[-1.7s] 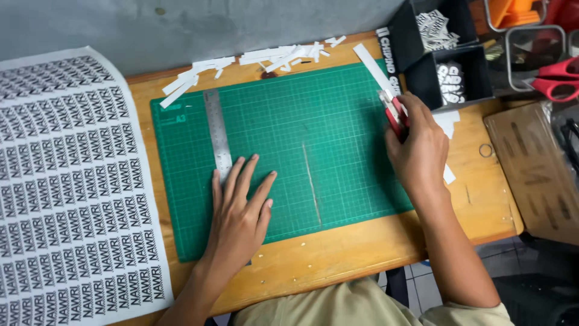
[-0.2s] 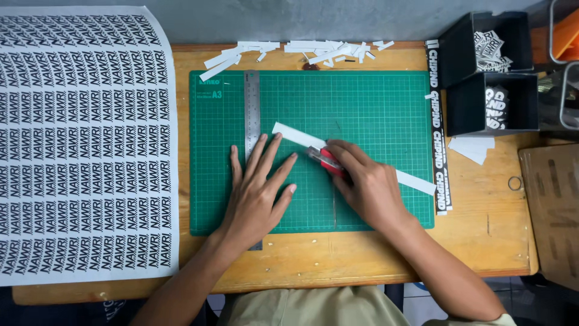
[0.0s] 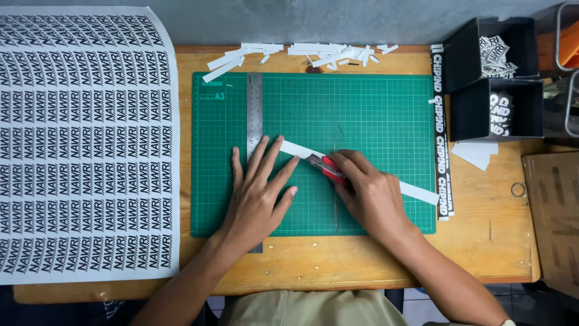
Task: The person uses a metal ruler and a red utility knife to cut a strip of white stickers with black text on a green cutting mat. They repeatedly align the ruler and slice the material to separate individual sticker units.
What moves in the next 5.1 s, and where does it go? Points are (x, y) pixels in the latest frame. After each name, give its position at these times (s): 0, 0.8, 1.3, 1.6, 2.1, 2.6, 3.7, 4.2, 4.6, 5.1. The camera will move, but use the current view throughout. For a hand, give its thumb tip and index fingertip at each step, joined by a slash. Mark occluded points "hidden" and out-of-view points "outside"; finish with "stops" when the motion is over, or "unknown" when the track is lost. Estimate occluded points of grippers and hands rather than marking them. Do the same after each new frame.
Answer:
metal ruler: (254, 161) (254, 161) (254, 161) (254, 161) (254, 161) (254, 161) (271, 160) (284, 163) (294, 165) (295, 166)
red utility knife: (329, 169) (339, 169) (314, 188) (310, 191) (366, 151) (429, 122) (394, 135) (384, 140) (392, 145) (393, 137)
long CHIPIND sticker strip: (358, 170) (350, 169) (338, 178) (333, 181) (312, 165) (348, 123) (314, 147) stops
left hand: (294, 188)/(299, 159) (297, 188)/(264, 138) (292, 182)/(300, 174) (296, 186)/(296, 173) (269, 173)/(281, 170) (260, 160)/(257, 135) (275, 174)/(274, 141) (276, 179)/(286, 159) (287, 192)/(300, 169) (332, 188)/(328, 139)
right hand: (338, 181)/(330, 158) (343, 174)/(337, 152) (317, 193)/(309, 175) (313, 192)/(305, 178) (354, 162)/(365, 152) (410, 134)/(424, 129) (374, 149)/(391, 142) (374, 157)/(383, 136) (384, 164)/(390, 140) (382, 157)/(391, 133)

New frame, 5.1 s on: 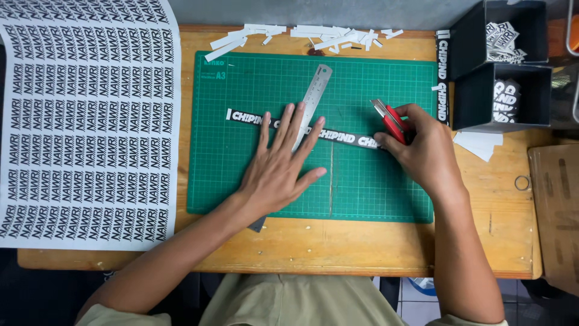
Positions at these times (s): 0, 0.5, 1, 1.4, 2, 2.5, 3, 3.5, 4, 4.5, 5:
metal ruler: (291, 147) (303, 149) (353, 151) (365, 154) (367, 150) (371, 142) (374, 136) (375, 129) stops
red utility knife: (392, 122) (388, 124) (385, 118) (397, 120) (393, 116) (401, 112) stops
long CHIPIND sticker strip: (314, 131) (312, 134) (306, 123) (311, 124) (295, 133) stops
left hand: (326, 170)/(325, 120) (287, 163)/(291, 128) (347, 164)/(352, 122) (359, 166)/(371, 122) (365, 164)/(370, 114) (374, 154)/(379, 106) (378, 164)/(384, 109) (385, 158)/(384, 101) (382, 155)/(387, 104) stops
right hand: (380, 143)/(391, 119) (377, 143)/(389, 118) (373, 136)/(384, 113) (385, 139)/(396, 111) (381, 135)/(395, 108) (388, 128)/(402, 104) (389, 127)/(403, 103) (395, 122)/(409, 102) stops

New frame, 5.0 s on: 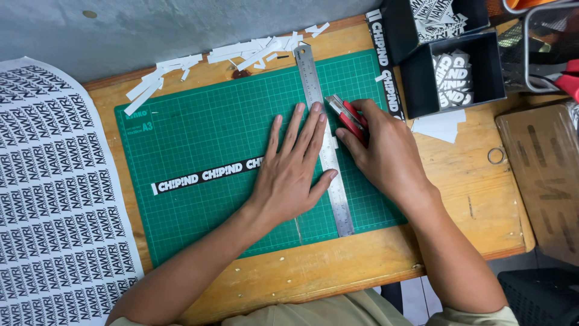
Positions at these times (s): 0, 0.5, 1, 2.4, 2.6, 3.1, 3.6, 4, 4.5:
red utility knife: (348, 119) (347, 118) (347, 119) (362, 151) (350, 158) (345, 159) (340, 171) (365, 172) (358, 161)
small white paper offcut: hidden hidden hidden hidden hidden hidden (338, 146) (337, 146) (336, 131)
left hand: (337, 170)/(327, 116) (339, 173)/(329, 124) (338, 171)/(330, 124) (338, 171)/(326, 148) (339, 179)/(328, 148) (335, 181)/(328, 148) (330, 180)/(327, 154) (333, 181)/(331, 149) (330, 179)/(333, 135)
right hand: (343, 133)/(353, 106) (342, 133)/(352, 106) (342, 133)/(351, 107) (358, 170)/(361, 131) (354, 176)/(352, 139) (353, 180)/(348, 141) (353, 197)/(345, 155) (364, 190)/(366, 154) (356, 177)/(354, 140)

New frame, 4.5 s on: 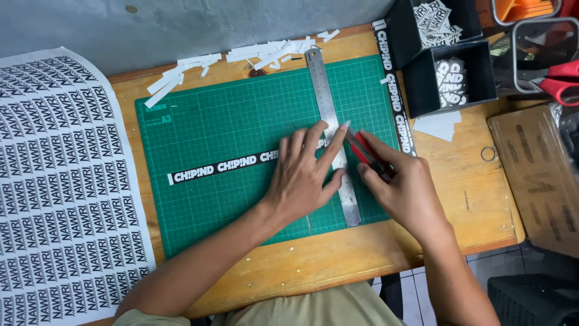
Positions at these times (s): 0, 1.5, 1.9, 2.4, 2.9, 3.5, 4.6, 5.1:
metal ruler: (333, 138) (323, 139) (326, 139) (300, 150) (292, 152) (293, 150) stops
red utility knife: (366, 154) (350, 108) (350, 107) (347, 104) (346, 104) (347, 104) (348, 105) (359, 97)
left hand: (340, 170)/(346, 127) (348, 174)/(313, 115) (347, 169)/(316, 113) (323, 191)/(297, 117) (315, 193)/(294, 120) (311, 188)/(297, 124) (310, 183)/(297, 122) (312, 182)/(297, 121)
right hand: (365, 169)/(363, 135) (330, 138)/(355, 94) (332, 139)/(352, 92) (332, 142)/(348, 89) (334, 140)/(346, 91) (334, 140)/(349, 89) (335, 139)/(349, 91) (349, 116)/(364, 82)

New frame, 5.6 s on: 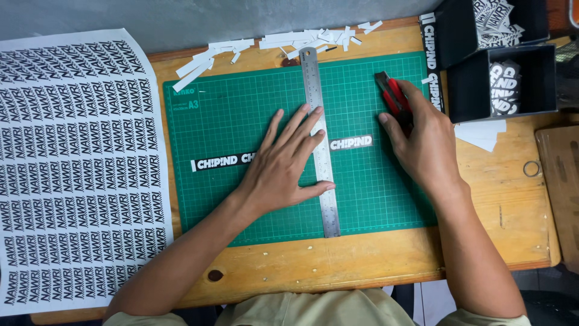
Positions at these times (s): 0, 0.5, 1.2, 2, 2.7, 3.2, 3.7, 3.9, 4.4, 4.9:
red utility knife: (393, 97) (392, 97) (399, 92) (339, 163) (341, 178) (364, 168) (356, 166) (356, 167) (362, 166) (355, 163)
single CHIPIND sticker: hidden hidden hidden hidden (349, 143) (349, 138) (350, 135) (350, 137) (351, 137) (349, 126)
left hand: (337, 185)/(323, 135) (335, 184)/(323, 137) (330, 183)/(322, 151) (329, 189)/(321, 157) (330, 187)/(318, 160) (327, 185)/(336, 147) (328, 185)/(339, 145) (327, 185)/(341, 144) (328, 186)/(334, 141) (328, 184)/(337, 141)
right hand: (383, 115)/(399, 81) (381, 116)/(398, 83) (387, 113)/(404, 76) (341, 184)/(338, 146) (341, 200)/(338, 156) (364, 186)/(367, 150) (357, 178)/(349, 143) (358, 181)/(350, 147) (366, 182)/(358, 142) (358, 170)/(343, 139)

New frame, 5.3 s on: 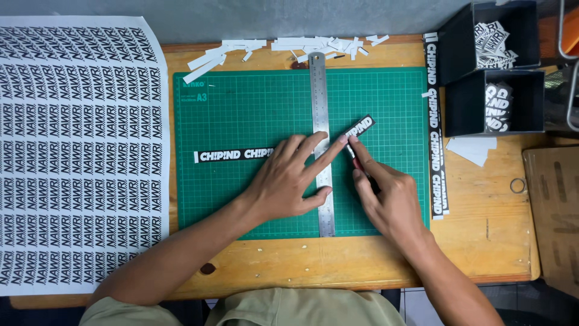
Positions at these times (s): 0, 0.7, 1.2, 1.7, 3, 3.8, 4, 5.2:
metal ruler: (322, 145) (322, 145) (322, 145) (322, 145) (323, 147) (334, 147) (336, 158) (339, 167)
red utility knife: (356, 163) (405, 154) (491, 145) (499, 142) (362, 172) (372, 160) (374, 157) (382, 150)
long CHIPIND sticker strip: (263, 153) (263, 153) (263, 153) (263, 153) (307, 146) (321, 130) (321, 130) (326, 124)
single CHIPIND sticker: (357, 129) (409, 115) (503, 104) (499, 99) stops
left hand: (329, 186)/(345, 138) (331, 168)/(336, 113) (433, 154)/(508, 114) (433, 144)/(506, 92) (323, 197)/(324, 144) (352, 205)/(343, 146) (351, 197)/(344, 134) (349, 181)/(353, 122)
right hand: (360, 174)/(350, 141) (406, 164)/(408, 128) (489, 150)/(515, 112) (493, 151)/(522, 115) (358, 183)/(359, 157) (366, 174)/(371, 147) (364, 172)/(371, 146) (369, 165)/(376, 136)

